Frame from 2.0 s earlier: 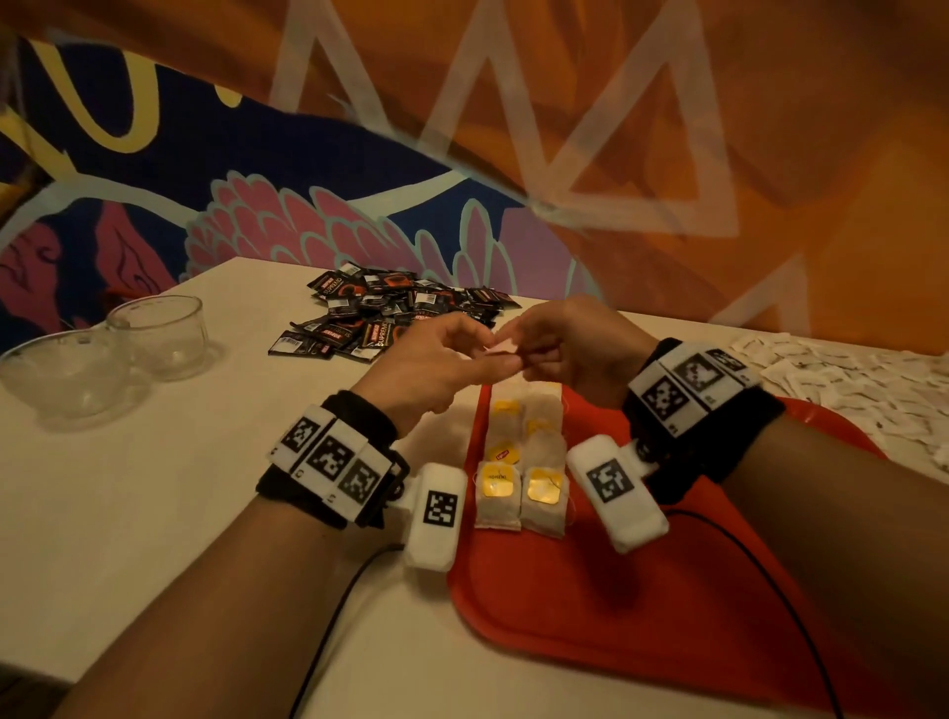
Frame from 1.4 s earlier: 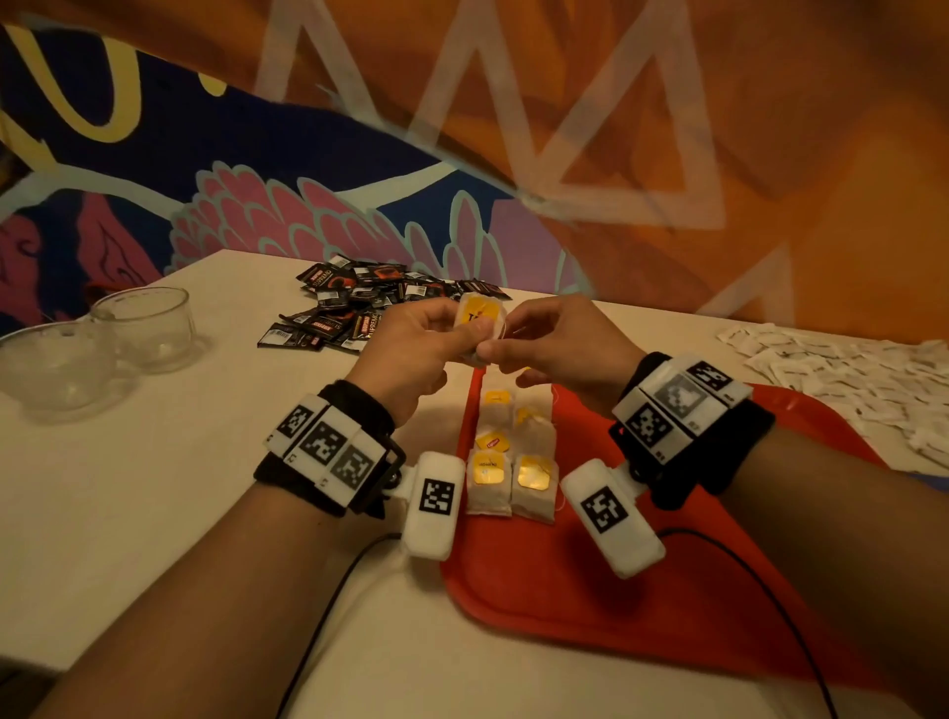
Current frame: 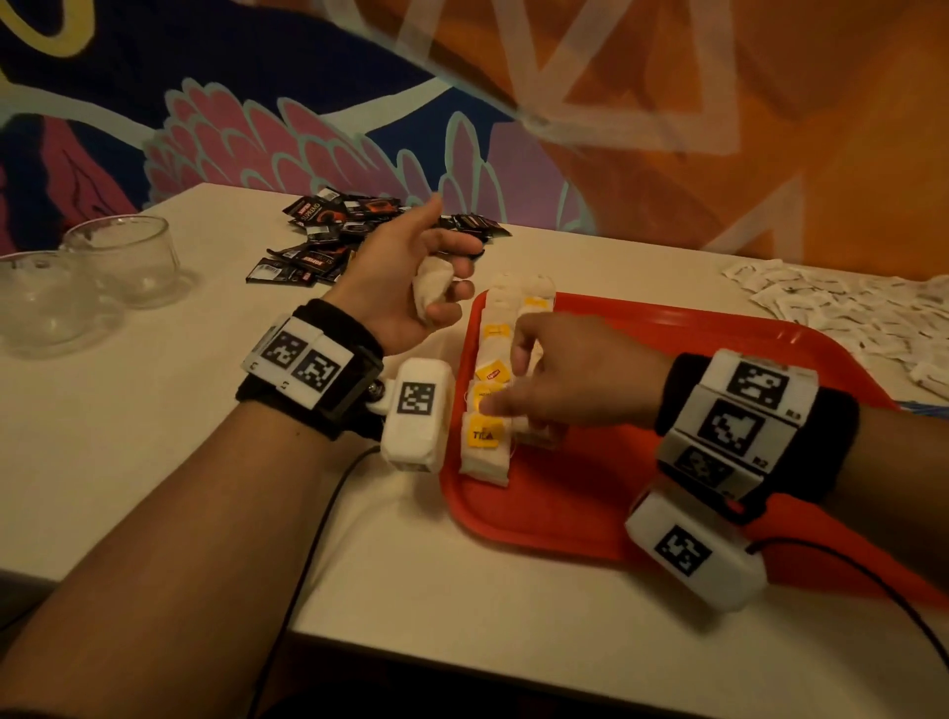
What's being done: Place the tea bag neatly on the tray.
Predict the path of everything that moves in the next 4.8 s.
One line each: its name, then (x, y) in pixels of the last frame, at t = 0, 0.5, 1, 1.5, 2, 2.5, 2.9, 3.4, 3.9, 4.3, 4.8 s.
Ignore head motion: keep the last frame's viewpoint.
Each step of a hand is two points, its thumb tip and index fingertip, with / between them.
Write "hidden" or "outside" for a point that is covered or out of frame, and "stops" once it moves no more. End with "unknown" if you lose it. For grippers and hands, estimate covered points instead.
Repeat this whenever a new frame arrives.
plain white tea bag: (433, 286) (452, 305) (490, 257) (486, 263) (519, 371) (533, 449) (542, 452) (542, 452) (532, 455) stops
left hand: (442, 201)/(479, 250) (436, 177)/(505, 247) (496, 250)/(504, 247) (475, 235)/(488, 238) (469, 227)/(474, 231) (477, 236)/(479, 240) (466, 229)/(466, 230) (461, 228)/(460, 232) (462, 231)/(459, 232) (460, 239)/(459, 239) (463, 240)/(456, 220)
right hand: (472, 408)/(511, 375) (458, 291)/(464, 298) (503, 234)/(504, 239) (489, 272)/(498, 276) (523, 392)/(539, 389) (545, 466)/(559, 451) (554, 387)/(577, 396) (570, 413)/(585, 437) (544, 448)/(566, 470) (561, 395)/(569, 396) (600, 406)/(580, 343)

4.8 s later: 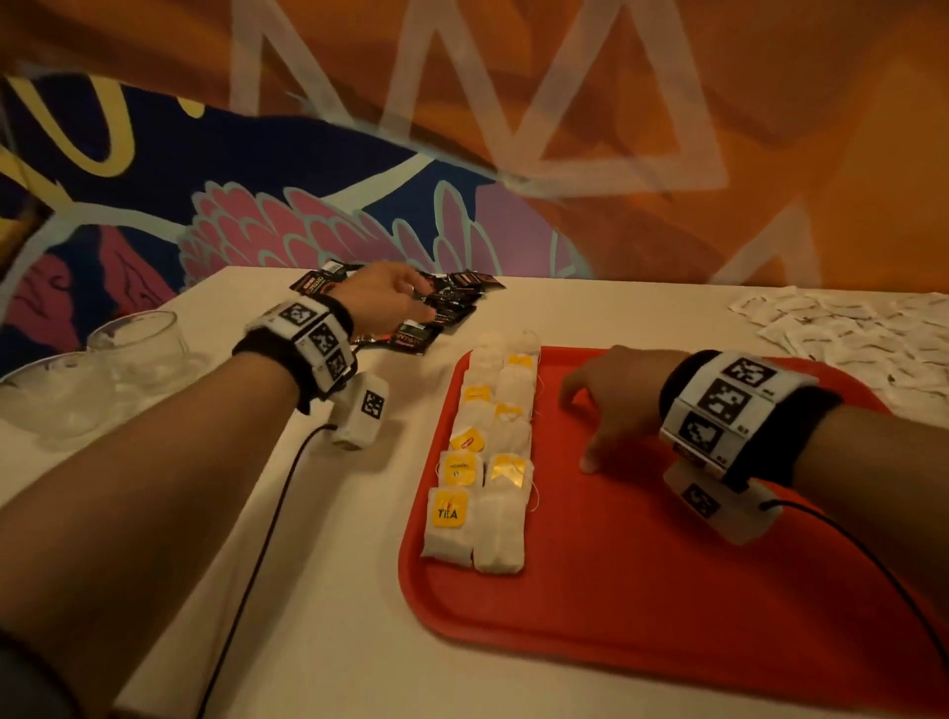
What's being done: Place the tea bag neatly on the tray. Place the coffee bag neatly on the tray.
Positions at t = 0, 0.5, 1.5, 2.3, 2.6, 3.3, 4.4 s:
bunch of black coffee sachets: hidden (439, 312) (292, 468) (306, 486) (313, 465) (242, 467) (409, 344)
black coffee sachet: hidden hidden hidden hidden (345, 564) (336, 565) (404, 451)
left hand: (437, 309)/(433, 289) (432, 338)/(462, 291) (227, 434)/(273, 368) (321, 462)/(303, 442) (322, 442)/(309, 421) (193, 480)/(227, 435) (389, 375)/(376, 319)
right hand: (579, 473)/(563, 401) (582, 472)/(569, 409) (430, 394)/(438, 361) (328, 495)/(314, 441) (324, 498)/(310, 441) (318, 568)/(338, 505) (413, 340)/(448, 310)

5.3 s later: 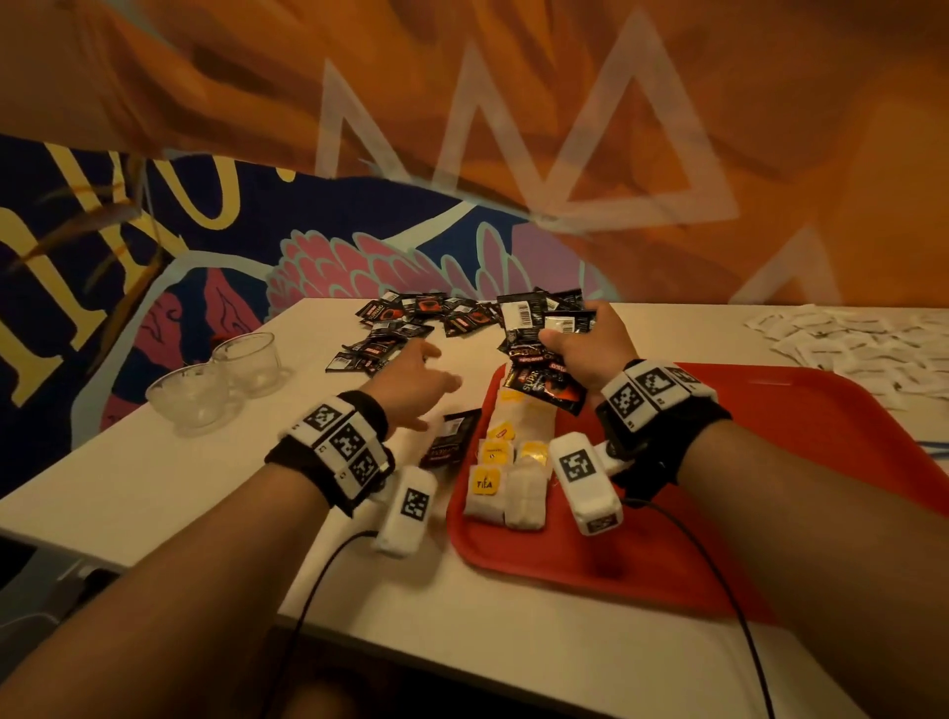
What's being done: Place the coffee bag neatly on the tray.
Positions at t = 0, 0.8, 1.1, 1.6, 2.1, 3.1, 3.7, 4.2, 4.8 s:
bunch of black coffee sachets: (541, 348) (580, 358) (580, 350) (595, 325) (600, 311) (593, 348) (584, 335) (591, 329) (608, 322)
black coffee sachet: (451, 439) (458, 358) hidden hidden hidden hidden hidden hidden hidden
left hand: (458, 376)/(441, 351) (457, 366)/(463, 333) (563, 355)/(549, 318) (599, 327)/(627, 319) (624, 292)/(657, 284) (619, 341)/(634, 319) (602, 296)/(635, 306) (575, 275)/(626, 293) (597, 294)/(639, 303)
right hand: (528, 335)/(557, 310) (569, 342)/(595, 322) (577, 328)/(596, 311) (598, 282)/(612, 278) (616, 276)/(607, 272) (574, 408)/(565, 313) (562, 385)/(565, 300) (565, 389)/(591, 303) (581, 356)/(604, 294)

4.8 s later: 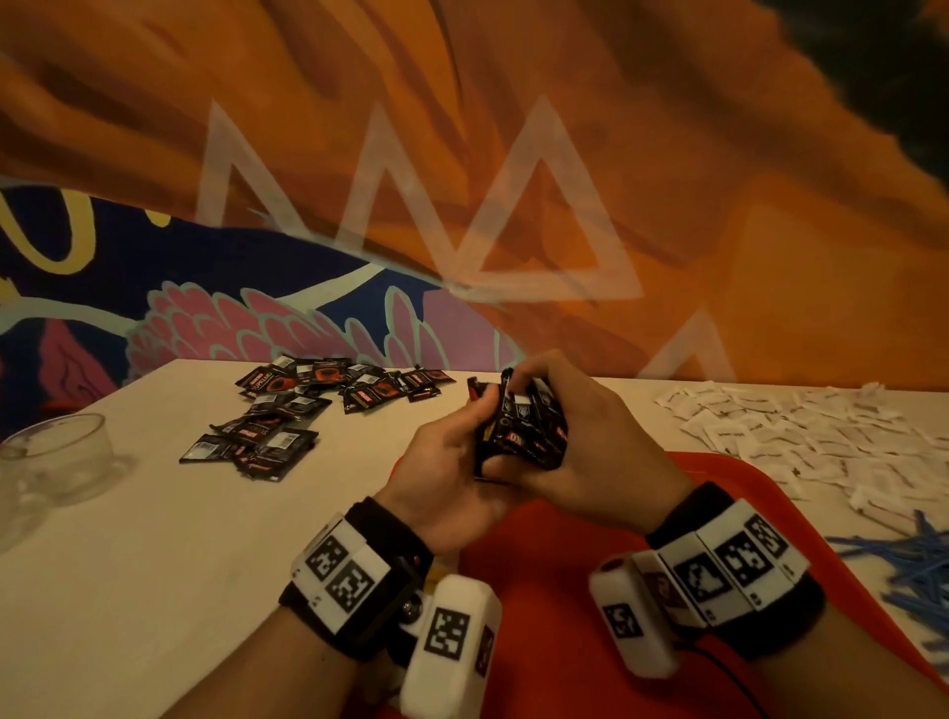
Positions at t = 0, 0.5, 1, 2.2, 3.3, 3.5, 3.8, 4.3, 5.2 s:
bunch of black coffee sachets: (517, 424) (512, 401) (538, 403) (512, 434) (497, 429) (495, 430) (466, 429) (442, 422) (403, 422)
black coffee sachet with red cup: hidden hidden hidden hidden hidden (537, 419) (561, 374) (508, 424) (492, 449)
left hand: (505, 390)/(552, 398) (526, 429)/(525, 378) (499, 374)/(554, 383) (508, 401)/(548, 395) (510, 431)/(535, 412) (518, 424)/(532, 403) (492, 409)/(490, 374) (487, 396)/(465, 372) (407, 364)/(395, 366)
right hand: (487, 467)/(513, 394) (497, 407)/(518, 345) (501, 438)/(527, 339) (488, 489)/(478, 399) (514, 423)/(534, 354) (531, 420)/(542, 411) (565, 375)/(559, 357) (512, 424)/(524, 380) (507, 452)/(519, 452)

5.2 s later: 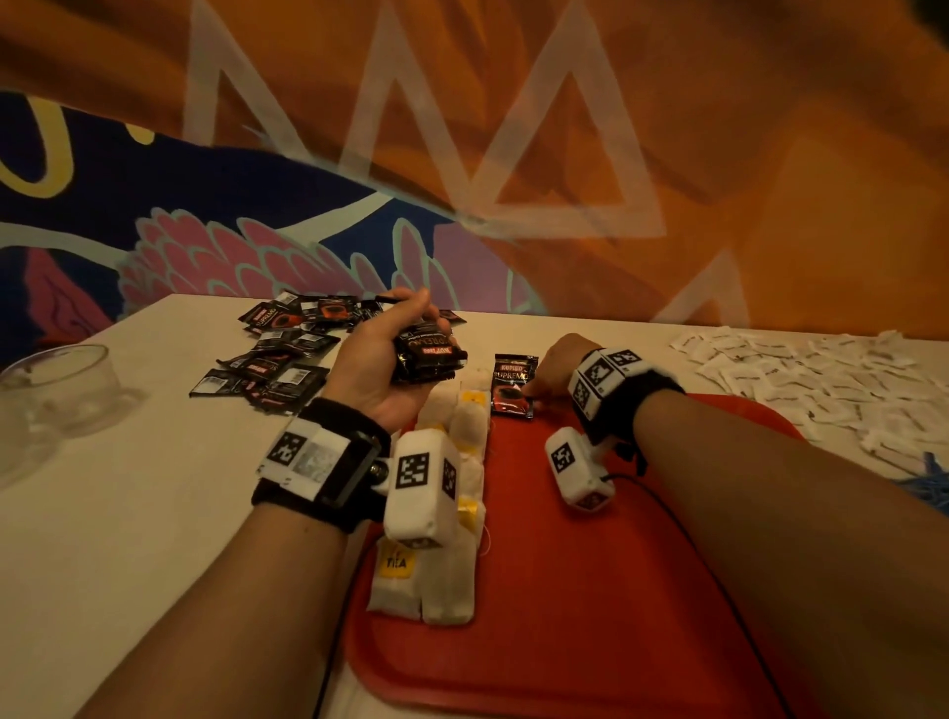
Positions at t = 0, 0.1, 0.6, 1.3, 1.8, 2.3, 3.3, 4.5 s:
bunch of black coffee sachets: (427, 354) (428, 357) (434, 358) (492, 372) (467, 389) (465, 385) (443, 376) (469, 383)
black coffee sachet with red cup: (513, 385) (513, 387) (514, 388) (536, 399) stops
black coffee sachet with red cup: hidden hidden hidden (565, 326) (560, 355) (559, 347) (577, 394) (568, 397)
left hand: (431, 294)/(418, 295) (436, 295)/(423, 294) (441, 328)/(442, 301) (526, 337)/(533, 320) (517, 323)/(533, 336) (503, 315)/(503, 330) (461, 301)/(474, 315) (492, 343)/(485, 311)
right hand: (524, 391)/(535, 391) (518, 393)/(541, 389) (523, 379)/(542, 383) (540, 362)/(552, 345) (555, 352)/(541, 340) (527, 381)/(531, 377) (591, 393)/(595, 401) (555, 337)/(565, 348)

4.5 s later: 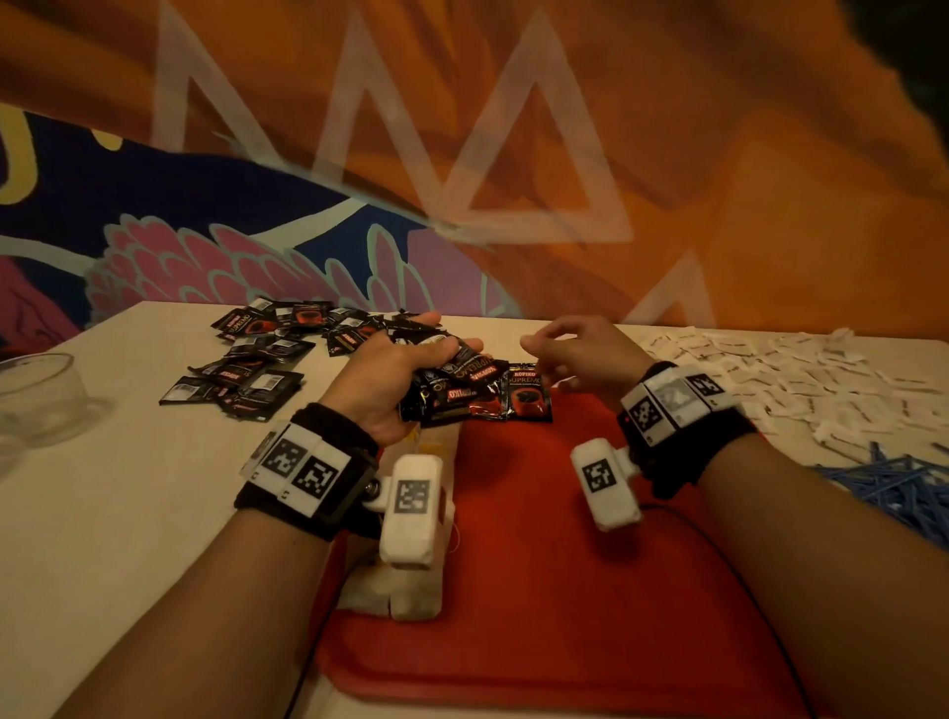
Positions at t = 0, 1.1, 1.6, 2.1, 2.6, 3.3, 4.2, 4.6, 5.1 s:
bunch of black coffee sachets: (437, 385) (430, 369) (436, 395) (436, 401) (406, 378) (402, 379) (432, 398) (424, 393) (427, 374)
black coffee sachet with red cup: (467, 366) (481, 334) (478, 351) (480, 361) (494, 394) (481, 406) stops
black coffee sachet with red cup: hidden hidden hidden hidden hidden hidden (460, 358) (502, 327) (475, 349)
left hand: (458, 345)/(453, 315) (463, 315)/(452, 301) (459, 315)/(470, 336) (464, 322)/(471, 347) (412, 301)/(427, 311) (408, 304)/(423, 313) (470, 334)/(476, 341) (437, 283)/(475, 357) (472, 333)/(473, 314)
right hand: (521, 339)/(531, 349) (483, 344)/(491, 335) (505, 358)/(490, 342) (501, 359)/(490, 349) (511, 409)/(520, 403) (486, 413)/(506, 408) (471, 382)/(480, 359) (514, 339)/(518, 321) (473, 365)/(485, 336)

